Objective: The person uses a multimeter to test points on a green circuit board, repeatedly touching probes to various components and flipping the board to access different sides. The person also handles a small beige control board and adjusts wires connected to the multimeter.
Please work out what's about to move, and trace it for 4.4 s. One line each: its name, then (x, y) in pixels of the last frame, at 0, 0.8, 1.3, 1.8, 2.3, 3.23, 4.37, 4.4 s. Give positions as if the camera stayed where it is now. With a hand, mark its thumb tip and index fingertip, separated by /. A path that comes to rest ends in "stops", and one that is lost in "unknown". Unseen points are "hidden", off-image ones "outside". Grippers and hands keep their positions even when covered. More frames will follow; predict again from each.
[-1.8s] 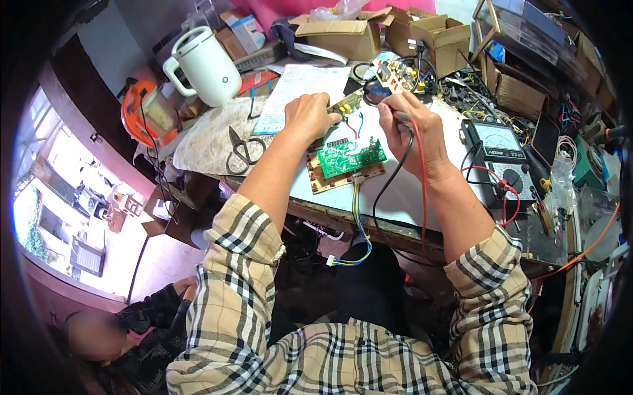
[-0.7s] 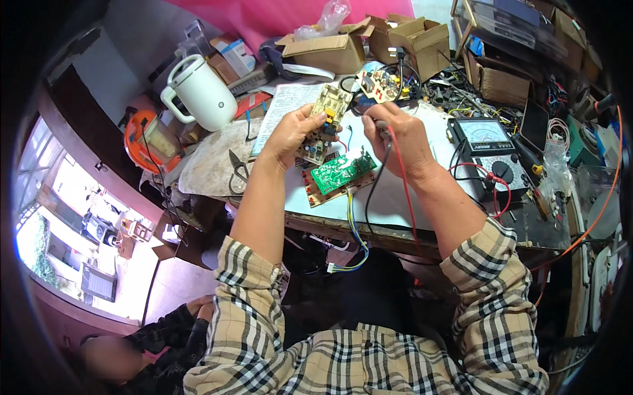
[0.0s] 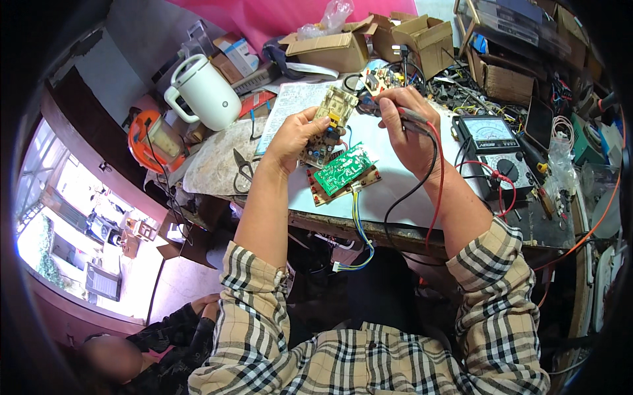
rectangular beige circuit board with green underside: (327, 126) (332, 135) (335, 141) (333, 141) (317, 140) (274, 233) stops
pair of red and black multimeter probes: (402, 113) (390, 117) (390, 119) (391, 119) (399, 116) (397, 146) stops
left hand: (329, 118)/(338, 116) (332, 122)/(338, 128) (335, 128)/(338, 137) (335, 129)/(338, 139) (311, 126)/(319, 131) (264, 206)/(281, 227) (267, 209)/(283, 232) (267, 210)/(283, 233)
right hand: (384, 102)/(383, 103) (377, 106)/(374, 110) (373, 110)/(372, 111) (373, 109)/(372, 113) (398, 117)/(395, 114) (410, 135)/(410, 133) stops

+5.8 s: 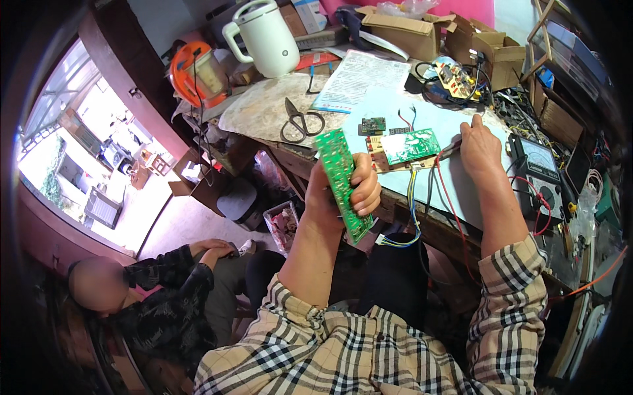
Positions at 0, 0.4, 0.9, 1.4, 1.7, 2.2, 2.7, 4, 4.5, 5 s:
rectangular beige circuit board with green underside: (343, 185) (380, 159) (398, 162) (397, 140) (399, 143) (399, 135) (398, 135) (406, 142) (399, 140) (399, 139)
pair of red and black multimeter probes: (455, 145) (478, 135) stops
left hand: (332, 151)/(348, 183) (374, 108)/(382, 142) (399, 120)/(397, 145) (391, 154)/(382, 147) (392, 152)/(385, 146) (390, 165)/(379, 136) (388, 166)/(378, 128) (389, 168)/(386, 128) (389, 166)/(375, 128) (387, 161)/(372, 129)
right hand: (466, 136)/(466, 134) (420, 122)/(418, 135) (415, 127)/(412, 140) (424, 115)/(420, 128) (423, 118)/(421, 129) (427, 115)/(425, 125) (429, 117)/(425, 124) (414, 137)/(414, 133) (410, 134)/(414, 134) (413, 128)/(422, 132)

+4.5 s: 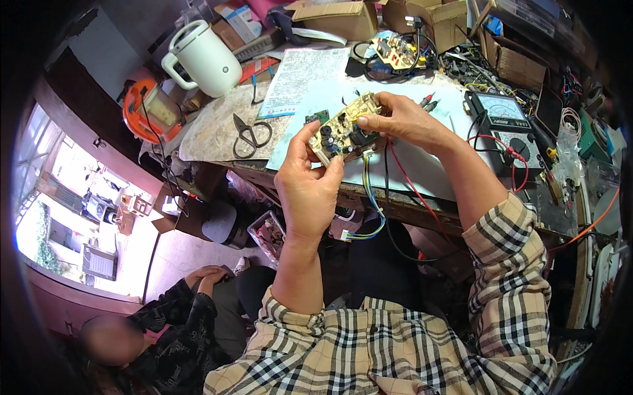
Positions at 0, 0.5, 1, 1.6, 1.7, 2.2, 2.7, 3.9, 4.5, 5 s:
rectangular beige circuit board with green underside: (346, 129) (347, 128) (348, 129) (349, 129) (349, 128) (349, 130) (350, 131) (318, 122) (324, 119) (334, 114)
left hand: (340, 158)/(318, 124) (337, 154)/(316, 125) (340, 158)/(319, 126) (343, 165)/(318, 127) (343, 164)/(318, 127) (343, 164)/(319, 129) (343, 165)/(318, 130) (321, 146)/(292, 128) (330, 131)/(296, 116) (337, 126)/(304, 114)
right hand: (356, 121)/(365, 118) (358, 113)/(373, 114) (358, 116)/(374, 115) (359, 113)/(371, 115) (359, 112)/(369, 112) (359, 113)/(371, 113) (361, 114)/(376, 113) (392, 86)/(395, 89) (395, 109)/(399, 108) (396, 91)/(397, 76)

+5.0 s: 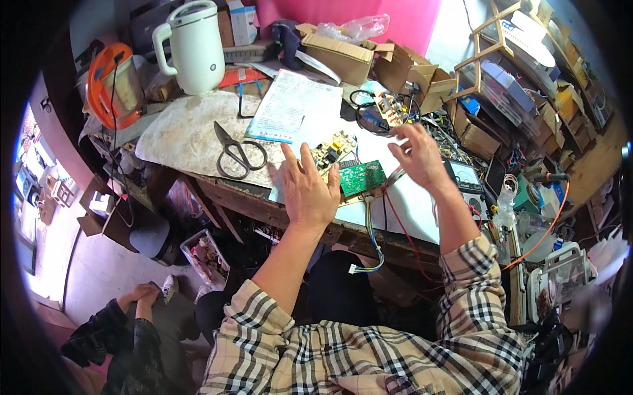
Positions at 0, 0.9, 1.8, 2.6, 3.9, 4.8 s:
beige control board with display and black power cord: (393, 109) (402, 92) (407, 84) (357, 156) (340, 159) (350, 174)
left hand: (334, 166)/(302, 145) (328, 168)/(300, 150) (328, 165)/(301, 146) (318, 138)/(340, 140) (347, 155)/(346, 151) (322, 152)/(333, 155)
right hand: (390, 147)/(393, 134) (400, 99)/(409, 82) (404, 92)/(410, 81) (337, 187)/(345, 152) (356, 164)/(357, 150) (393, 151)/(397, 148)

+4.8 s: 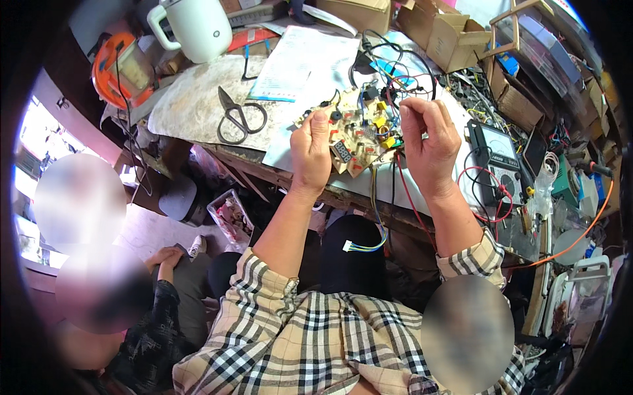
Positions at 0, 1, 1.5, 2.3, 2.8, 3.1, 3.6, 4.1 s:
pair of red and black multimeter probes: (421, 130) (421, 130) (414, 134) (418, 138) (428, 135) (415, 137) (415, 140) (447, 115)
beige control board with display and black power cord: (354, 135) (345, 129) (341, 130) (343, 126) (343, 126) (342, 123) stops
left hand: (319, 110)/(337, 113) (297, 109)/(316, 107) (297, 107)/(315, 105) (294, 108)/(315, 119) (295, 108)/(317, 115) (294, 108)/(317, 110) (290, 108)/(313, 109) (290, 107)/(312, 109)
right hand: (403, 109)/(406, 105) (490, 156)/(489, 152) (427, 135)/(426, 131) (425, 135)/(426, 135) (410, 164)/(407, 158) (423, 139)/(420, 136) (420, 141)/(421, 139) (436, 111)/(437, 101)

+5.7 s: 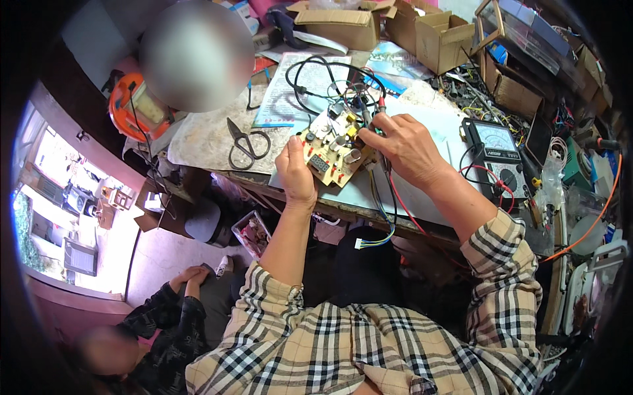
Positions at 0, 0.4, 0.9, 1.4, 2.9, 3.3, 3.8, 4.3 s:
pair of red and black multimeter probes: (382, 130) (381, 118) (398, 102) (408, 125) (429, 122) stops
beige control board with display and black power cord: (334, 145) (338, 143) (339, 142) (341, 143) (342, 147) (353, 142) stops
left hand: (290, 136)/(312, 134) (295, 133)/(316, 142) (293, 133)/(313, 130) (299, 133)/(319, 139) (308, 140)/(298, 128) (369, 162)/(338, 116) (359, 152)/(350, 117) (362, 166)/(354, 122)
right hand: (381, 144)/(367, 134) (379, 130)/(366, 123) (393, 101)/(390, 97) (392, 115)/(397, 107) (417, 104)/(407, 119) (421, 100)/(409, 109) stops

